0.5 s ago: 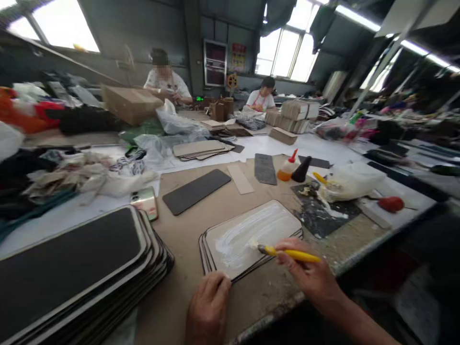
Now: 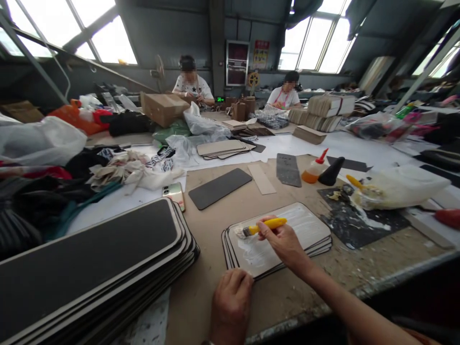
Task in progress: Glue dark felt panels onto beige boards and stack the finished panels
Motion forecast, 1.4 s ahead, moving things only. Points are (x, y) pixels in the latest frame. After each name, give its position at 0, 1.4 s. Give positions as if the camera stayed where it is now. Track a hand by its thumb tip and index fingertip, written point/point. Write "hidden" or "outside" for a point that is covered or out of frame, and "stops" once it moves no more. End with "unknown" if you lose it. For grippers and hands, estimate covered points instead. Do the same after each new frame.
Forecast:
yellow-handled glue brush: (262, 227) (335, 211)
left hand: (250, 282)/(255, 283) (241, 286)/(247, 281)
right hand: (260, 221)/(261, 224) (328, 208)/(325, 211)

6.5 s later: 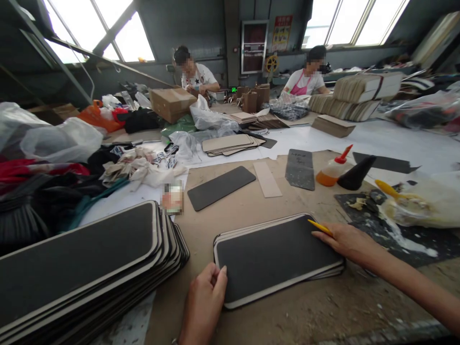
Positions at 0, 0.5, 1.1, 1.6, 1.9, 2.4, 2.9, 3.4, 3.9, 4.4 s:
yellow-handled glue brush: (321, 228) (321, 227) (327, 224) (336, 223) (329, 232) (326, 233) (325, 232) (352, 223) (349, 246) (333, 251)
beige rounded board: (279, 259) (279, 259) (279, 259) (274, 269) (268, 274) (264, 263) (261, 263) (282, 264) (291, 310) (273, 317)
dark felt panel: (279, 258) (273, 261) (274, 260) (276, 253) (267, 260) (267, 257) (268, 254) (277, 249) (277, 280) (265, 290)
left hand: (225, 267)/(219, 286) (225, 272)/(216, 292) (223, 273)/(215, 289) (210, 278)/(213, 272) (210, 271)/(206, 276) (212, 268)/(205, 275) (212, 260)/(211, 268) (218, 255)/(217, 255) (214, 282)/(210, 288) (206, 294)/(203, 300)
right hand: (315, 231)/(316, 234) (316, 230)/(318, 235) (321, 229)/(326, 233) (320, 229)/(328, 239) (313, 243)/(325, 251) (312, 243)/(324, 253) (311, 243)/(324, 251) (330, 233)/(342, 239) (326, 258)/(346, 269) (315, 262)/(335, 274)

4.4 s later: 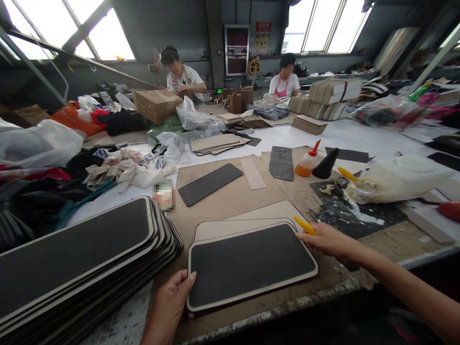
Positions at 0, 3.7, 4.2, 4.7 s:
yellow-handled glue brush: (305, 226) (382, 222) (382, 199) (369, 215)
beige rounded board: (252, 265) hidden hidden (95, 239)
dark felt panel: (252, 264) hidden hidden (94, 237)
right hand: (292, 237)/(308, 245) (377, 204)/(362, 217) (371, 195)/(368, 200) (353, 209)/(350, 211)

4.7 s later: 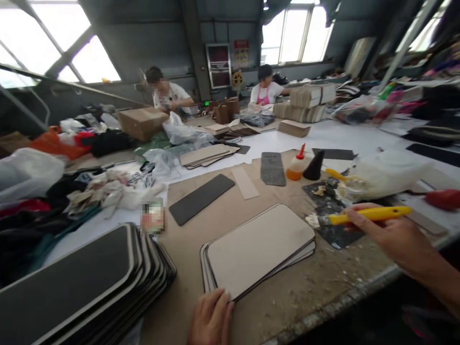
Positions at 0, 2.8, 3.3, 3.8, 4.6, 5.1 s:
yellow-handled glue brush: (359, 216) (362, 176) (367, 188) (375, 206) (279, 226) (294, 202)
right hand: (343, 211)/(341, 213) (354, 181)/(353, 182) unknown

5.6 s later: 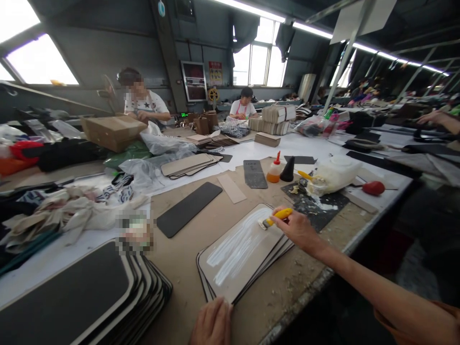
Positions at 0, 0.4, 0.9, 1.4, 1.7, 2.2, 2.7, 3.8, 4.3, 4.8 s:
yellow-handled glue brush: (277, 218) (244, 272) (300, 228) (291, 228) (281, 242) (242, 285) (248, 258) (255, 277) (292, 216) (279, 203)
beige rounded board: (241, 251) (241, 251) (241, 251) (241, 251) (241, 251) (248, 245) (249, 244) (242, 260) (240, 260) (244, 255)
left hand: (223, 310)/(229, 305) (224, 315)/(228, 306) (223, 316)/(229, 307) (219, 327)/(225, 313) (207, 319)/(201, 307) (206, 296)/(202, 295) (203, 302)/(202, 299) (204, 308)/(202, 316) (206, 307)/(202, 316) (210, 293)/(203, 305)
right hand: (272, 218)/(273, 220) (241, 272)/(241, 273) (295, 227)/(297, 227) (286, 229)/(286, 229) (274, 245)/(274, 243) (237, 285)/(238, 283) (240, 262)/(244, 258) (250, 279)/(251, 277) (287, 216)/(288, 216) (275, 202)/(277, 204)

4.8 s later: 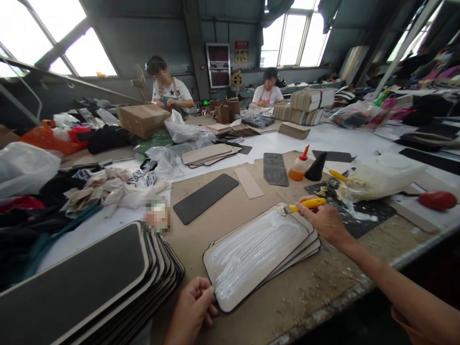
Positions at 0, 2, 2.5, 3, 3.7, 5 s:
yellow-handled glue brush: (302, 206) (264, 271) (355, 257) (335, 236) (295, 212) (294, 218)
beige rounded board: (255, 254) hidden (273, 238) (273, 238) (273, 238) (265, 257)
dark felt panel: hidden (239, 248) (292, 318) (283, 291) (265, 247) (261, 260)
left hand: (218, 286)/(211, 294) (195, 268)/(219, 263) (273, 325)/(258, 303) (236, 304)/(228, 295) (227, 265)/(222, 285) (214, 284)/(201, 286)
right hand: (297, 205)/(299, 207) (252, 259)/(251, 264) (338, 256)/(347, 272) (322, 241)/(328, 247) (293, 215)/(296, 217) (290, 222)/(294, 224)

